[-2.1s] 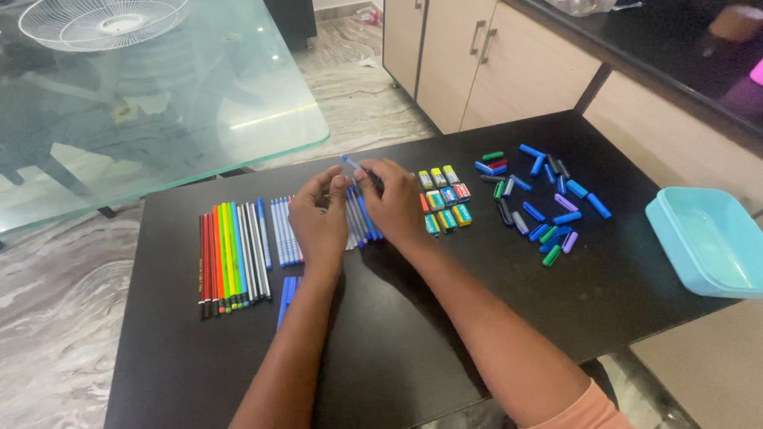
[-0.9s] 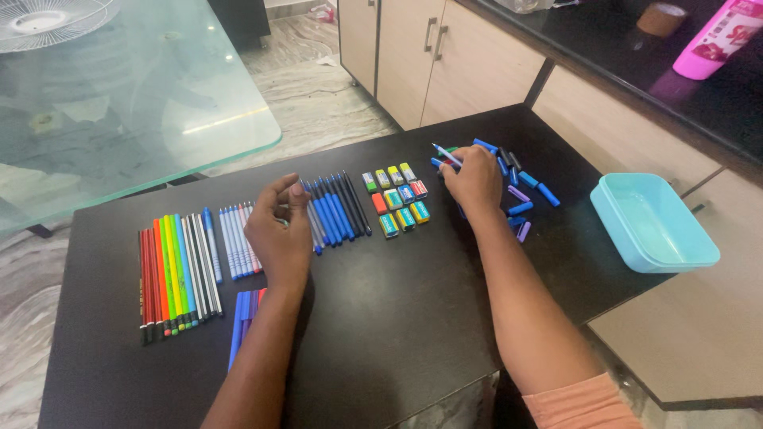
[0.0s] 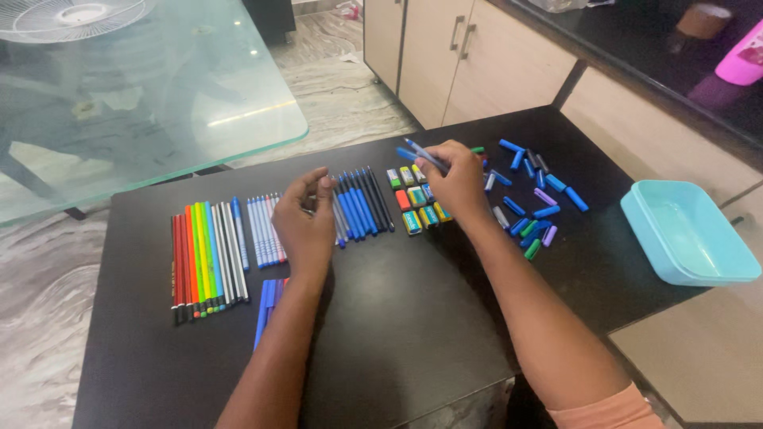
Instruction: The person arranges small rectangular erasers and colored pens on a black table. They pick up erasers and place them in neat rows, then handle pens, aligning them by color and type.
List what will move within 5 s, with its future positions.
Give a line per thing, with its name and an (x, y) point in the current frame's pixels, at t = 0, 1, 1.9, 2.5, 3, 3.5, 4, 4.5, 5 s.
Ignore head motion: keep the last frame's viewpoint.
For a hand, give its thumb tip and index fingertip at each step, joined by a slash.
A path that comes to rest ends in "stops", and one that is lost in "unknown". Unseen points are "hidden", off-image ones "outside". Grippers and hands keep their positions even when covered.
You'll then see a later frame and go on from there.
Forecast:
pale blue patterned pen: (434, 162) (373, 189) (373, 188) (368, 189) (365, 194) (364, 192) (349, 200) (343, 205) (306, 223)
blue pen cap: (408, 155) (324, 184) (332, 187) (338, 189) (342, 193) (334, 181) (326, 177) (320, 178) (280, 189)
left hand: (329, 179)/(324, 169) (312, 179)/(314, 183) (320, 180)/(318, 182) (329, 185)/(327, 185) (334, 188)/(330, 188) (336, 192)/(315, 171) (327, 179)/(316, 164) (325, 181)/(308, 169) (280, 193)/(280, 176)
right hand: (419, 163)/(423, 155) (375, 191)/(362, 178) (371, 193)/(371, 183) (375, 191)/(370, 187) (372, 195)/(366, 190) (365, 198)/(363, 186) (352, 209)/(351, 193) (347, 215)/(344, 197) (309, 225)/(309, 210)

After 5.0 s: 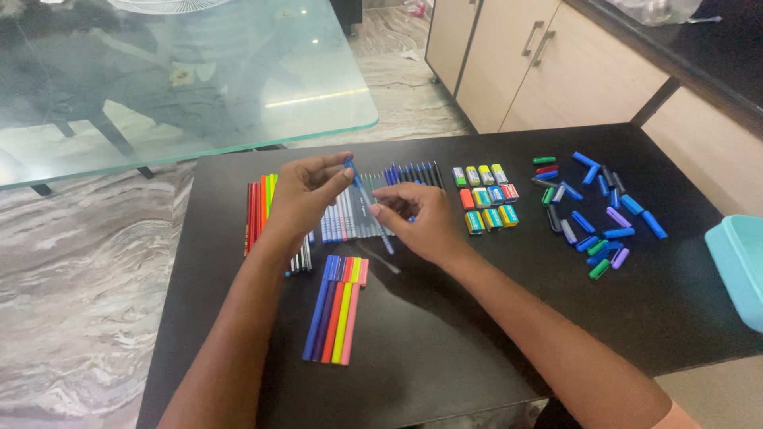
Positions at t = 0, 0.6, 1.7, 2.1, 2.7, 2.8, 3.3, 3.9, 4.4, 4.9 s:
pale blue patterned pen: (371, 207) (320, 194) (318, 214) stops
blue pen cap: (352, 170) (318, 158) (315, 186) stops
left hand: (351, 174)/(351, 158) (301, 180)/(296, 162) (304, 191)/(309, 178) (308, 195)/(309, 172) (292, 200)/(311, 189) (293, 200)/(309, 191) (290, 203)/(306, 180) (291, 198)/(307, 179) (312, 196)/(310, 181) (313, 195)/(311, 180)
right hand: (375, 209)/(376, 195) (319, 185)/(328, 162) (322, 193)/(323, 188) (322, 202)/(325, 200) (316, 210)/(322, 210) (315, 210)/(322, 210) (316, 214)/(320, 210) (317, 215)/(320, 210) (331, 198)/(331, 196) (322, 210)/(332, 208)

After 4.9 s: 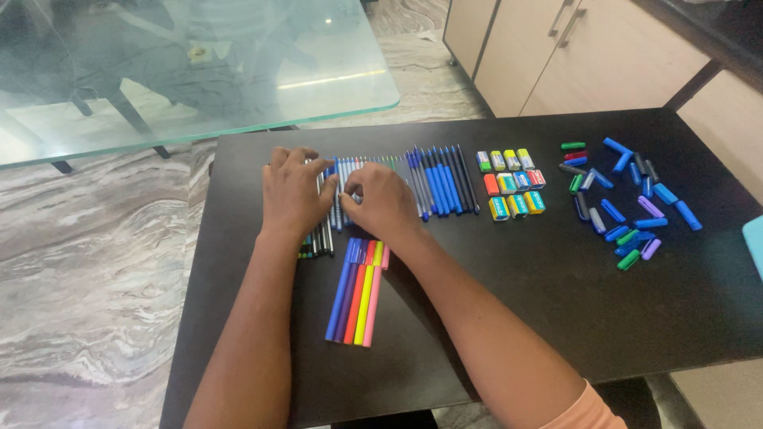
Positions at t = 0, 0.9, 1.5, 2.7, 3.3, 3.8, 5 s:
left hand: (333, 179)/(331, 164) (329, 180)/(333, 174) (327, 179)/(333, 172) (326, 180)/(331, 169) (330, 180)/(333, 172) (325, 159)/(322, 157) (319, 161)/(315, 163)
right hand: (342, 195)/(352, 193) (347, 201)/(346, 195) (352, 196)/(345, 192) (352, 192)/(345, 187) (353, 194)/(346, 189) (351, 156)/(358, 156) (335, 144)/(350, 136)

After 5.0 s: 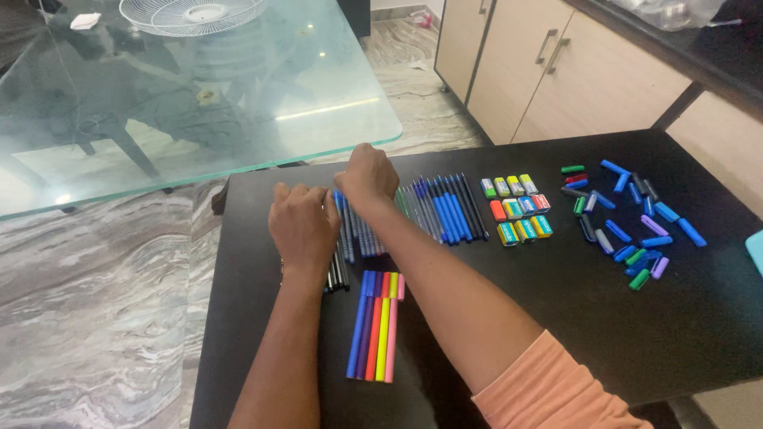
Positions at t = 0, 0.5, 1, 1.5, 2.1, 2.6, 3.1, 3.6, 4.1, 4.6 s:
pale blue patterned pen: (348, 212) (362, 190) (413, 189) (425, 200) (476, 179) (527, 193) (556, 192) stops
left hand: (329, 193)/(325, 195) (350, 185)/(347, 187) (412, 215)/(407, 211) (423, 224)/(415, 216) (418, 220)/(408, 208) (420, 221)/(412, 204) (479, 232)/(476, 220) (613, 203)/(606, 204) (623, 201)/(619, 206) (637, 197)/(634, 205)
right hand: (343, 176)/(357, 168) (355, 145)/(364, 152) (420, 155)/(419, 163) (420, 204)/(420, 200) (469, 179)/(462, 174) (522, 192)/(517, 189) (553, 198)/(550, 188) (544, 200)/(556, 190) (547, 202)/(548, 190) (550, 202)/(551, 190)

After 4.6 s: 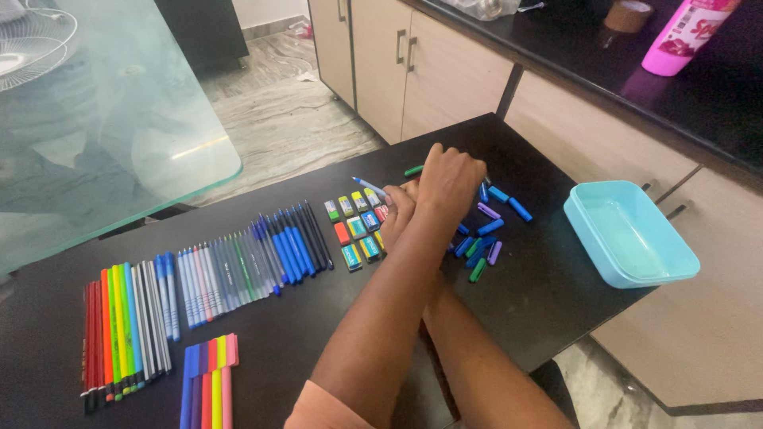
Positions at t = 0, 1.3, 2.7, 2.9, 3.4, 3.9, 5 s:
pale blue patterned pen: (385, 195) (308, 185) (271, 221) (270, 221) (268, 224) (268, 230) (221, 240)
blue pen cap: hidden (231, 212) (227, 223) (229, 224) (238, 227) (235, 230) (179, 228)
left hand: (469, 177)/(469, 185) (229, 219)/(233, 206) (217, 231)/(207, 222) (220, 231)/(212, 223) (231, 233)/(224, 229) (231, 235)/(225, 232) (153, 241)/(144, 226)
right hand: (391, 200)/(389, 189) (314, 187)/(307, 181) (282, 224)/(271, 215) (282, 223)/(269, 215) (276, 228)/(265, 219) (277, 231)/(263, 223) (243, 247)/(240, 238)

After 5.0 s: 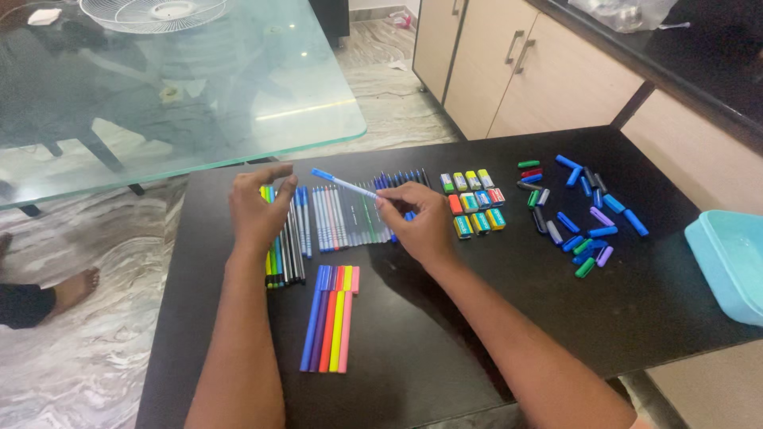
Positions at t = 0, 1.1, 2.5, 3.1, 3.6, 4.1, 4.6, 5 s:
pale blue patterned pen: (361, 191) (311, 218) stops
blue pen cap: (322, 174) (307, 191) stops
left hand: (295, 181)/(289, 166) (300, 196)/(299, 172) (301, 195)/(304, 180) (304, 199)/(304, 183) (303, 199)/(303, 185) (285, 186)/(286, 171) (277, 197)/(243, 174) (281, 203)/(250, 178)
right hand: (380, 201)/(377, 193) (314, 227)/(317, 219) (316, 232)/(316, 229) (318, 234)/(315, 214) (325, 234)/(320, 216) (323, 231)/(317, 214) stops

